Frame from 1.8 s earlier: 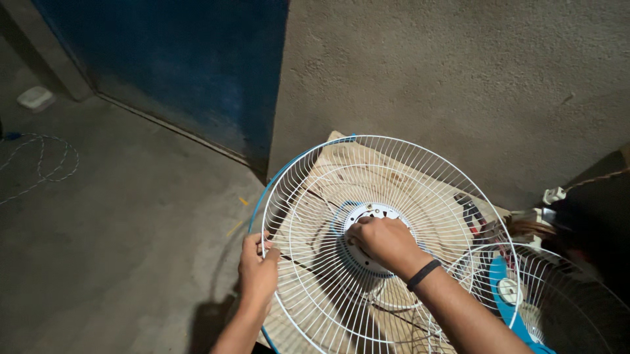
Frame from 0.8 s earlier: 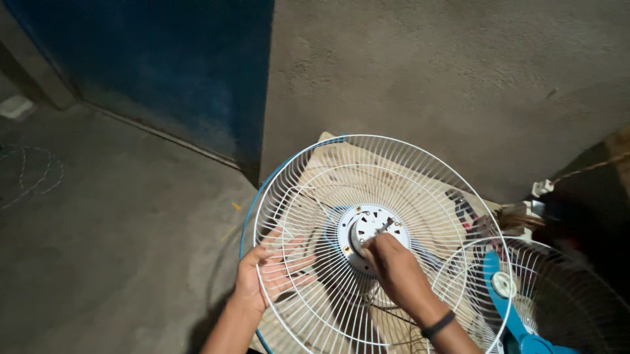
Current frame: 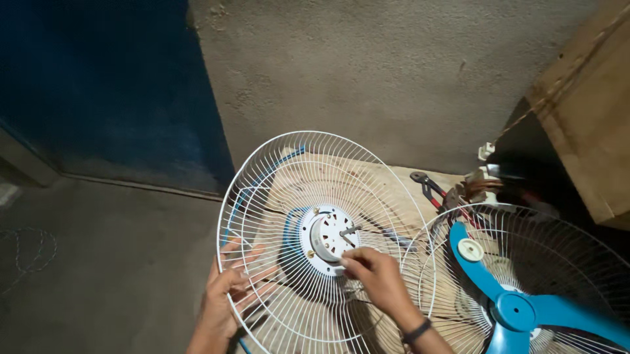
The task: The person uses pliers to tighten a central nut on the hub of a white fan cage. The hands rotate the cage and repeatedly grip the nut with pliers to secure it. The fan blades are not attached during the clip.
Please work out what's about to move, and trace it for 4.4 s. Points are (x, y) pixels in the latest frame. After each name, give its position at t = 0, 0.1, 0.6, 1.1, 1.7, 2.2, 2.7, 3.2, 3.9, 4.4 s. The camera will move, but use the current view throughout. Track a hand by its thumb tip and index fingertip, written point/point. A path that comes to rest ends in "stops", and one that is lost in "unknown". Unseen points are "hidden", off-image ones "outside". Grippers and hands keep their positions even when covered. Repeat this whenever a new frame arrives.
left hand: (240, 275)/(239, 242) (239, 271)/(240, 242) (249, 252)/(245, 248) (252, 250)/(243, 240) (252, 236)/(229, 220) (250, 236)/(228, 220) (249, 236)/(231, 220) stops
right hand: (346, 262)/(343, 258) (335, 255)/(337, 250) (313, 254)/(319, 251) (311, 254)/(317, 252) (311, 252)/(326, 249) (314, 262)/(324, 250) (318, 250)/(320, 245) (315, 252)/(319, 245) (315, 253)/(321, 247) (321, 253)/(318, 247)

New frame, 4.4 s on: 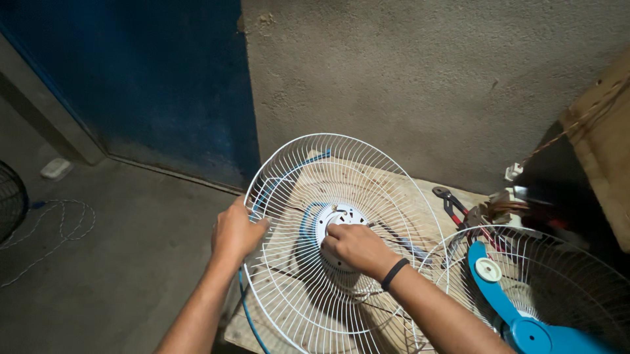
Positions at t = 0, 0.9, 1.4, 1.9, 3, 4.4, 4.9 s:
white wire fan cage with motor hub: (344, 239) (342, 238) (339, 238) (342, 239) (340, 240) (332, 239) (331, 238)
small brass nut: hidden (323, 249) (322, 245) (323, 246) (321, 248) hidden (318, 261)
left hand: (266, 221)/(253, 206) (266, 220)/(253, 203) (265, 220)/(253, 208) (265, 220)/(251, 206) (265, 221)/(250, 205) (238, 227)/(240, 225) (228, 268)/(233, 266)
right hand: (333, 249)/(331, 243) (321, 251)/(337, 244) (329, 246)/(326, 240) (327, 252)/(328, 242) (325, 248)/(315, 236) (309, 248)/(312, 241) (471, 208)/(477, 206)

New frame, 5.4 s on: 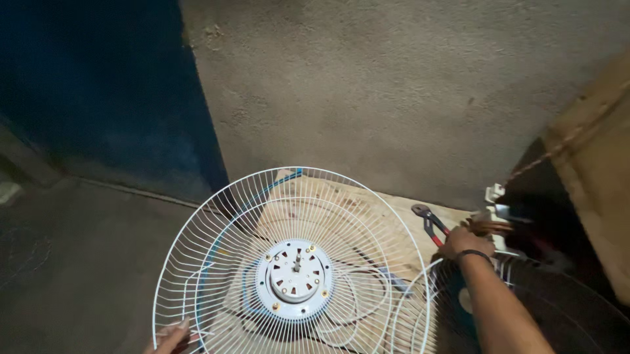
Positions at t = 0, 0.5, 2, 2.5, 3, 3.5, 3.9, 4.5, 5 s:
white wire fan cage with motor hub: (294, 279) (294, 286) (308, 279) (307, 280) (308, 281) (303, 281) (303, 286) (299, 290) (299, 290)
gray-handled combination pliers: (439, 242) (441, 235) (450, 287) (450, 278) (391, 267) (375, 292) (382, 289) (355, 309) (287, 327)
left hand: (181, 316)/(180, 311) (182, 317)/(184, 318) (197, 244)/(197, 248) (210, 251)/(204, 242) (238, 249)/(210, 222) (308, 315)/(285, 253) (302, 296)/(284, 251) (349, 340)/(352, 328) (285, 319)/(289, 288)
right hand: (438, 253)/(460, 237) (429, 237)/(463, 225) (433, 257)/(431, 254) (431, 263)/(449, 263) (387, 279)/(398, 255) (365, 302)/(381, 267) (379, 293)/(380, 286) (369, 339)/(372, 293) outside/(323, 337)

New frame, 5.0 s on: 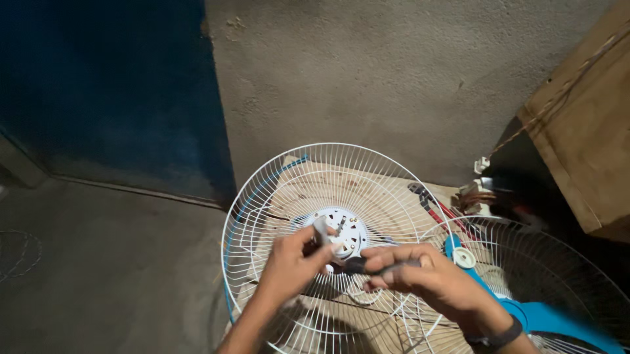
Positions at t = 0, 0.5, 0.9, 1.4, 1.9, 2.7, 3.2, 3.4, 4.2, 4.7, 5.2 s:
gray-handled combination pliers: (341, 259) (320, 225) (318, 224) (318, 225) (319, 223) (316, 218) (316, 217) (316, 217) (315, 216) (317, 216) (311, 219)
left hand: (337, 254)/(331, 235) (321, 211)/(314, 209) (317, 210)/(310, 208) (319, 214)/(312, 211) (340, 244)/(313, 203) (341, 242)/(319, 199) (345, 240)/(314, 197) (342, 241)/(312, 197) (344, 233)/(312, 197) (335, 248)/(328, 211) (341, 231)/(316, 197)
right hand: (390, 272)/(369, 265) (329, 227)/(332, 232) (328, 226)/(331, 230) (325, 226)/(329, 230) (317, 229)/(327, 228) (336, 227)/(309, 182) (338, 225)/(315, 187) (337, 224)/(315, 186) (335, 225)/(312, 184) (335, 252)/(296, 203) (295, 238)/(332, 203)

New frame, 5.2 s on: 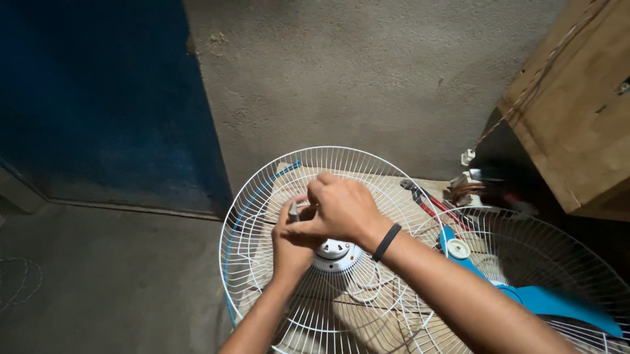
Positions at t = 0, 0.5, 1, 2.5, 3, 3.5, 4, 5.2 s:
gray-handled combination pliers: (301, 216) (302, 209) (304, 210) (298, 217) (300, 203) (301, 206) (300, 207) (234, 260)
left hand: (331, 227)/(306, 195) (331, 230)/(311, 198) (326, 219)/(310, 195) (314, 238)/(313, 214) (316, 236)/(306, 208) (318, 231)/(303, 204) (320, 219)/(300, 193) (217, 235)/(202, 230)
right hand: (286, 234)/(320, 200) (301, 231)/(299, 182) (289, 220)/(326, 194) (290, 236)/(294, 177) (296, 237)/(292, 173) (292, 195)/(313, 191) (284, 234)/(289, 180) (308, 248)/(315, 245)

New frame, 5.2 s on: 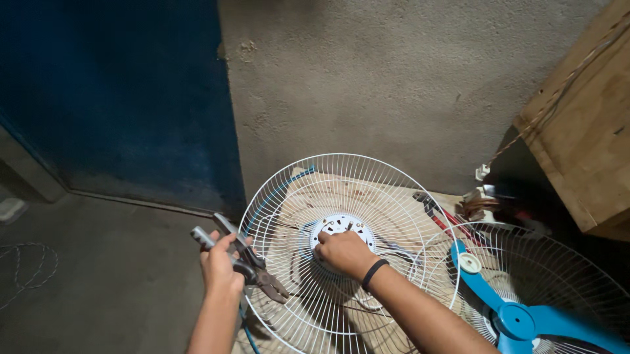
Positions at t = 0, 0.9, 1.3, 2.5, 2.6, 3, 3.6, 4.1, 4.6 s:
left hand: (231, 237)/(216, 231) (245, 237)/(238, 230) (246, 238)/(239, 231) (246, 237)/(239, 230) (246, 237)/(239, 230) (244, 237)/(238, 230) (243, 236)/(240, 228) (242, 238)/(240, 231) (240, 240)/(235, 232)

